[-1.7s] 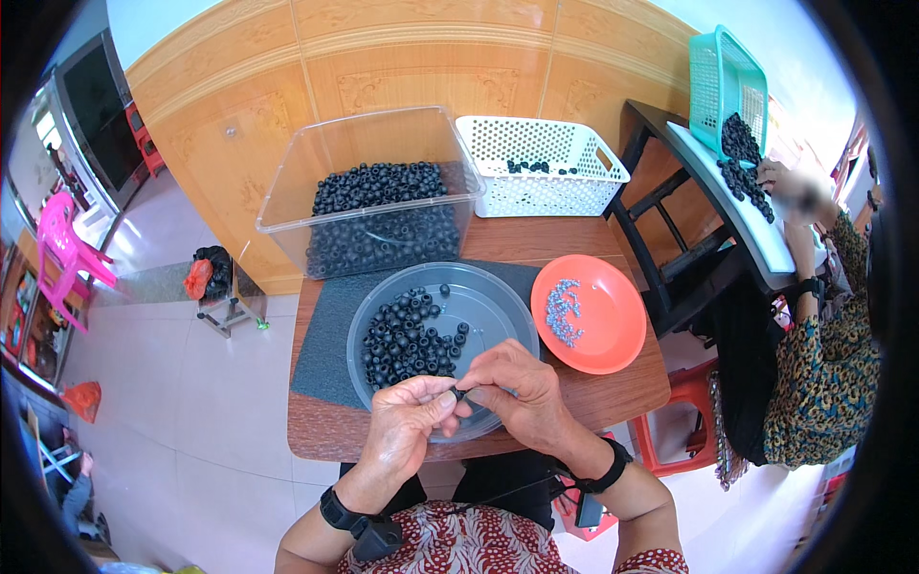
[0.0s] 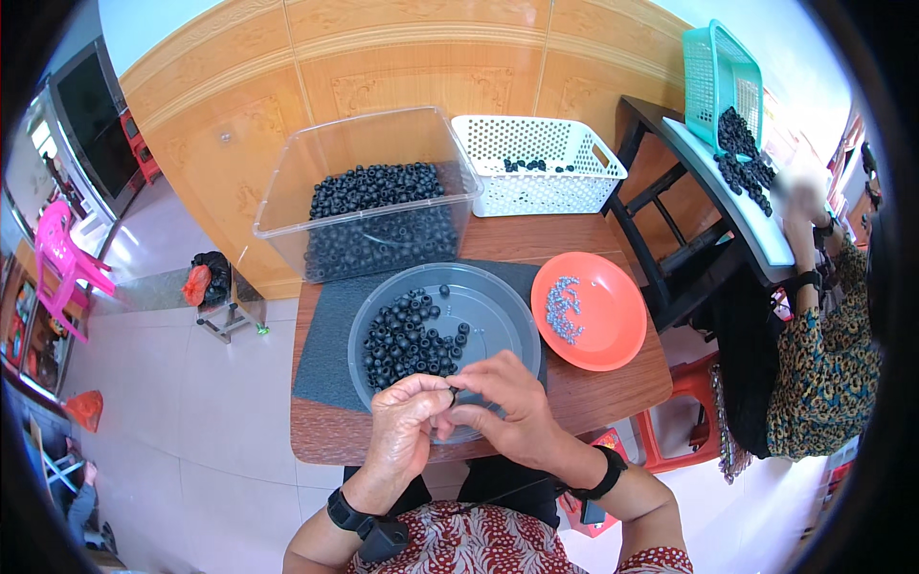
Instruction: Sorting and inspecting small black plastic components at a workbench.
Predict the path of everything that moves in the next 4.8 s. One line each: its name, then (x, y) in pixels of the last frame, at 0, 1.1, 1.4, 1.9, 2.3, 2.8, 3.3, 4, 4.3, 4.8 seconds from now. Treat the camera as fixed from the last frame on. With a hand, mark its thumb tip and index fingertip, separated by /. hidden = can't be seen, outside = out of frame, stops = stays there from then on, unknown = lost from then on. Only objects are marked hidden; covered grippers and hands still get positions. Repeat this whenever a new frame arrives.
small black plastic component: (452, 393) (466, 388) (484, 350) hidden hidden hidden hidden hidden hidden hidden
small black plastic component: hidden hidden hidden hidden hidden (447, 345) (437, 355) (425, 369) (428, 368) (440, 373)
left hand: (445, 392)/(448, 389) (451, 387)/(466, 390) (439, 381)/(452, 380) (424, 337)/(423, 324) (454, 294)/(443, 291) (442, 333)/(446, 334) (447, 380)/(456, 373) (421, 369)/(424, 364) (421, 367)/(426, 363) (434, 374)/(441, 367)
right hand: (460, 413)/(456, 382) (466, 395)/(469, 375) (484, 365)/(489, 344) (553, 145)/(562, 130) (507, 282)/(505, 275) (475, 352)/(474, 335) (464, 383)/(462, 371) (452, 314)/(452, 309) (463, 314)/(457, 308) (451, 376)/(449, 362)

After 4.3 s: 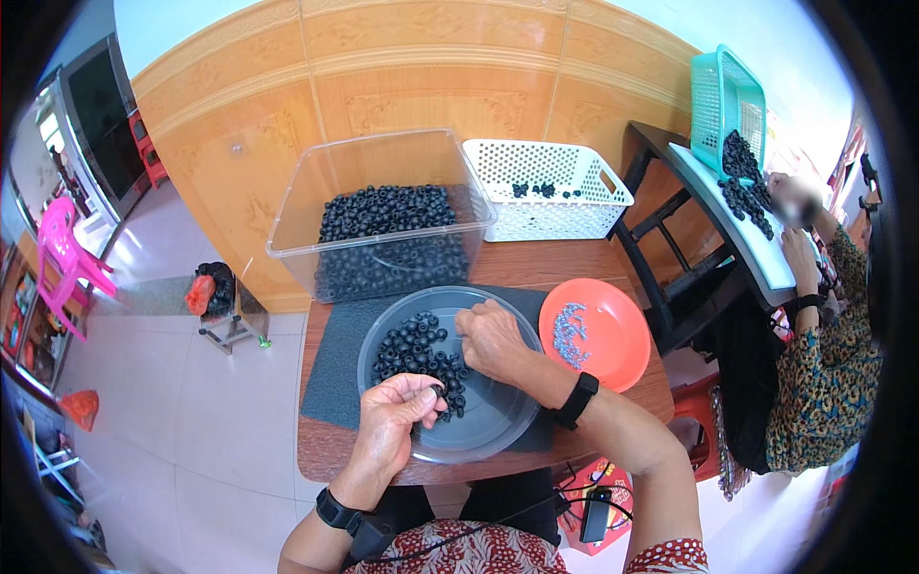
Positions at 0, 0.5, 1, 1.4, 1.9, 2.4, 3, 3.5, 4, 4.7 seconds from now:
small black plastic component: (438, 390) (450, 396) (454, 406) (452, 406) (438, 397) (439, 397) (453, 400) (458, 403) stops
left hand: (432, 389)/(436, 385) (445, 397)/(451, 390) (449, 406)/(456, 399) (445, 405)/(454, 400) (432, 395)/(442, 392) (432, 396)/(441, 391) (445, 401)/(452, 394) (451, 404)/(456, 397) (455, 406)/(457, 395) (452, 399)/(461, 399)
right hand: (471, 337)/(466, 331) (462, 399)/(460, 385) (467, 408)/(469, 397) (466, 418)/(461, 407) (465, 353)/(452, 344) (465, 351)/(454, 345) (468, 402)/(462, 388) (474, 404)/(467, 393) (473, 403)/(469, 394) (469, 412)/(472, 387)

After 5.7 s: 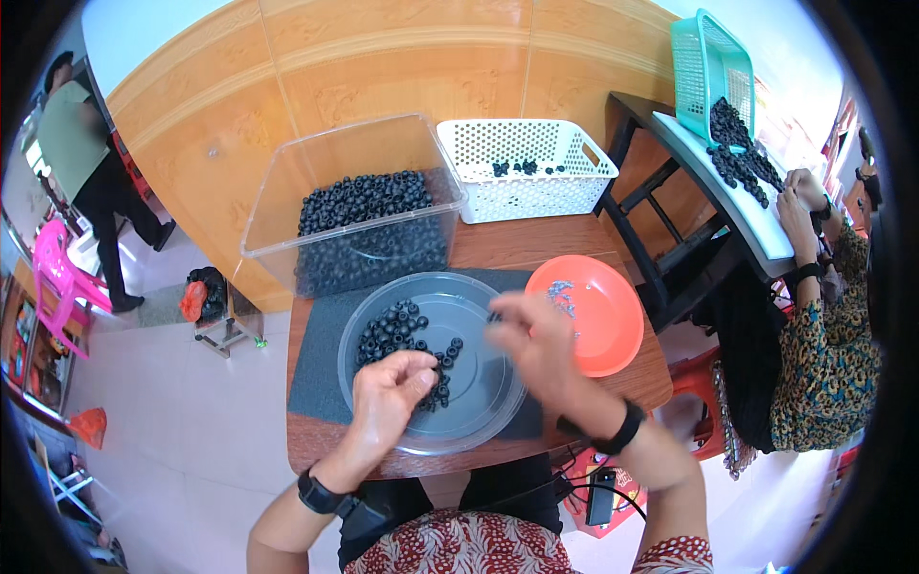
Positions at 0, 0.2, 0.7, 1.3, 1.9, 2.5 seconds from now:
small black plastic component: (494, 317) (538, 183) hidden hidden hidden hidden
left hand: (433, 376)/(435, 368) (454, 349)/(439, 336) (460, 341)/(451, 331) (431, 381)/(433, 367) (436, 382)/(443, 364) (420, 379)/(435, 373)
right hand: (494, 336)/(498, 314) (545, 192)/(538, 179) (507, 228)/(508, 218) (449, 393)/(442, 372) (450, 378)/(451, 374) (443, 381)/(450, 372)

